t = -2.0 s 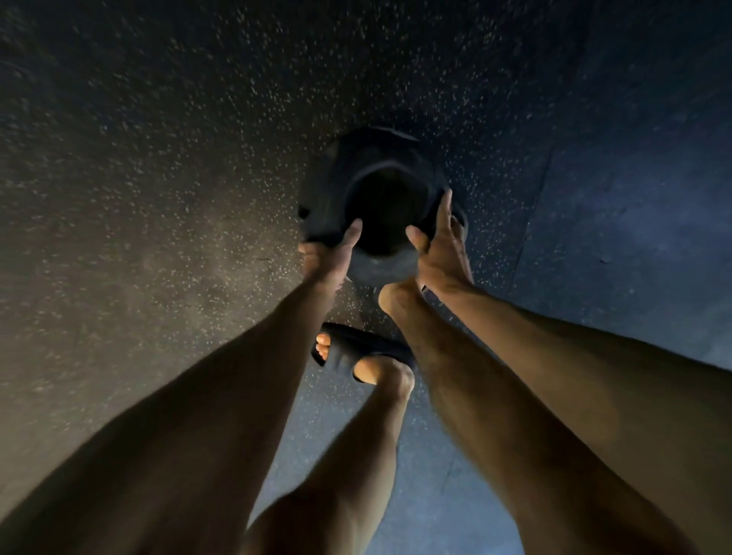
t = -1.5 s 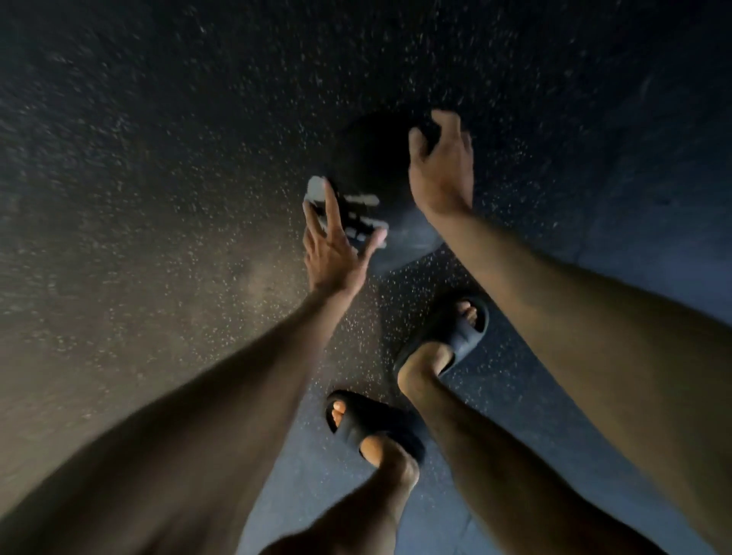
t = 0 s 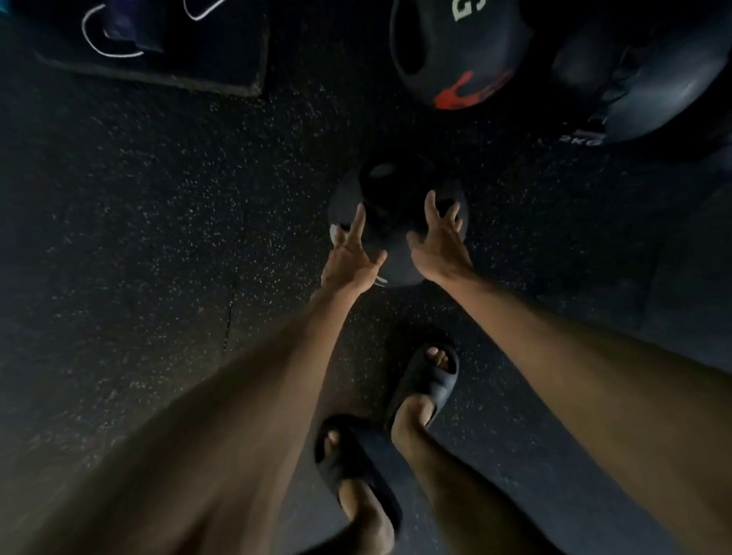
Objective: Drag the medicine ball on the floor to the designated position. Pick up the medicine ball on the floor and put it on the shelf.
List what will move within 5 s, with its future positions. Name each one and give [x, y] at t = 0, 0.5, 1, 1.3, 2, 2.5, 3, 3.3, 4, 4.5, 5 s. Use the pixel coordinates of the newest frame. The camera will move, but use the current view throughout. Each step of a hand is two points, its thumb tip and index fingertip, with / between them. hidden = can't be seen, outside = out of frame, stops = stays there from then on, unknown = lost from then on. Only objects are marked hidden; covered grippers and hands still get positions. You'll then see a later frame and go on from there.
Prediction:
8KG black medicine ball with handles and grey handprint: [397, 217] [311, 122] [293, 93] [322, 26] outside [298, 19] [296, 16] outside hidden hidden hidden
left hand: [385, 248]/[359, 201] [328, 159]/[280, 112] [269, 55]/[244, 48] outside outside outside outside outside unknown
right hand: [410, 233]/[431, 191] [308, 81]/[318, 53] [300, 120]/[356, 110] [379, 36]/[387, 50] [345, 8]/[378, 33] [359, 77]/[329, 88] [353, 76]/[328, 72] [349, 2]/[328, 10] unknown

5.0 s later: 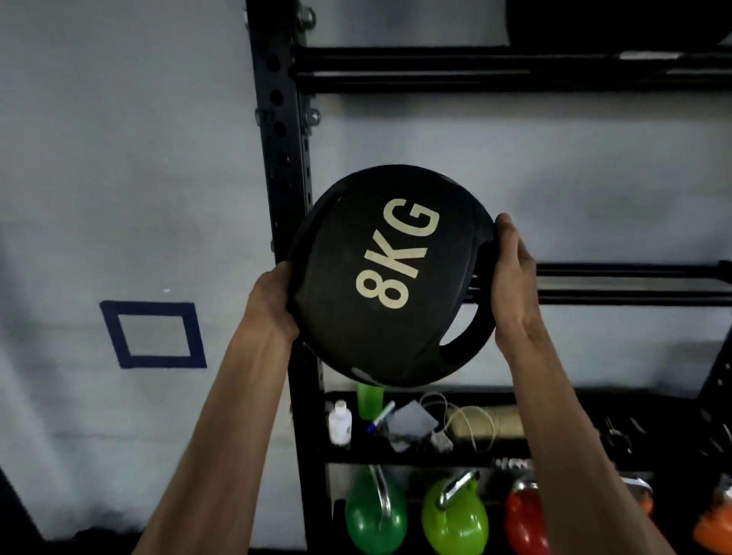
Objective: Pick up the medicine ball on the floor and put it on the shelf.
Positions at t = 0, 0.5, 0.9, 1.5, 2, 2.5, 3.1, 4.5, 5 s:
8KG black medicine ball with handles and grey handprint: [392, 275] [391, 212] [392, 218] [399, 221] [390, 223] stops
left hand: [297, 270]/[307, 272] [328, 224]/[336, 217] [330, 200]/[333, 178] [356, 188]/[363, 189] [394, 339]/[395, 331] outside outside outside outside
right hand: [508, 216]/[474, 230] [464, 171]/[454, 191] [452, 173]/[435, 192] [448, 210]/[451, 213] [449, 335]/[441, 339] outside outside outside outside

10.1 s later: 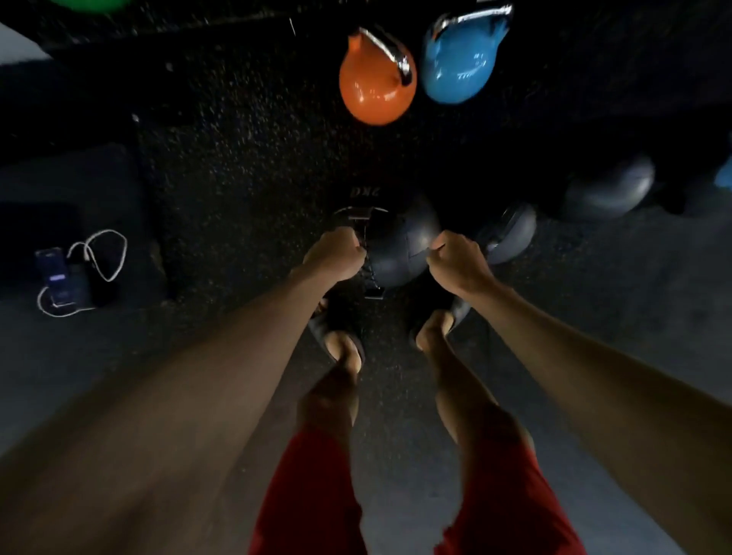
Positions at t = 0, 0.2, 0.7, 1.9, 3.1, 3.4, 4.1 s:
2KG black laced wall ball with purple tabs: [385, 235] [385, 235] [383, 227] outside hidden hidden hidden
left hand: [357, 247]/[354, 251] [347, 240]/[343, 245] [324, 206]/[328, 223] unknown
right hand: [434, 251]/[433, 251] [427, 242]/[435, 238] [436, 208]/[435, 215] unknown

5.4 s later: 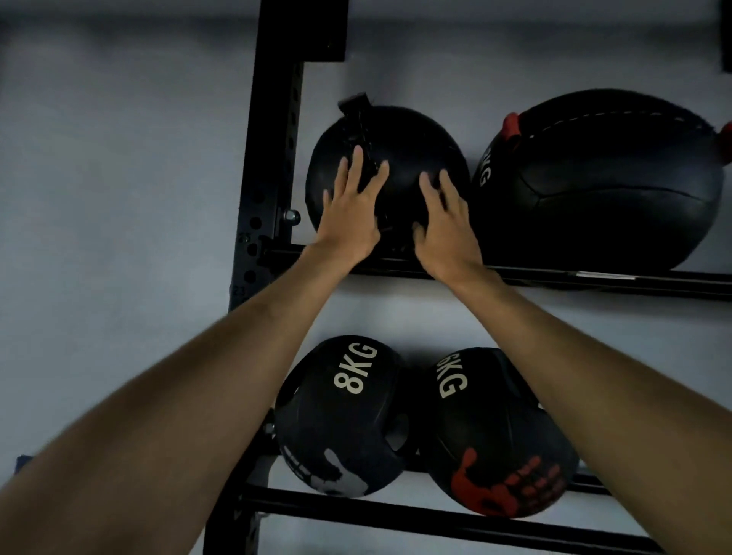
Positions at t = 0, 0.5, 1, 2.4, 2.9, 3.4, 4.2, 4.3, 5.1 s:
left hand: [370, 222]/[381, 165] [443, 313]/[445, 293] outside unknown
right hand: [419, 224]/[426, 177] [485, 317]/[478, 297] outside unknown

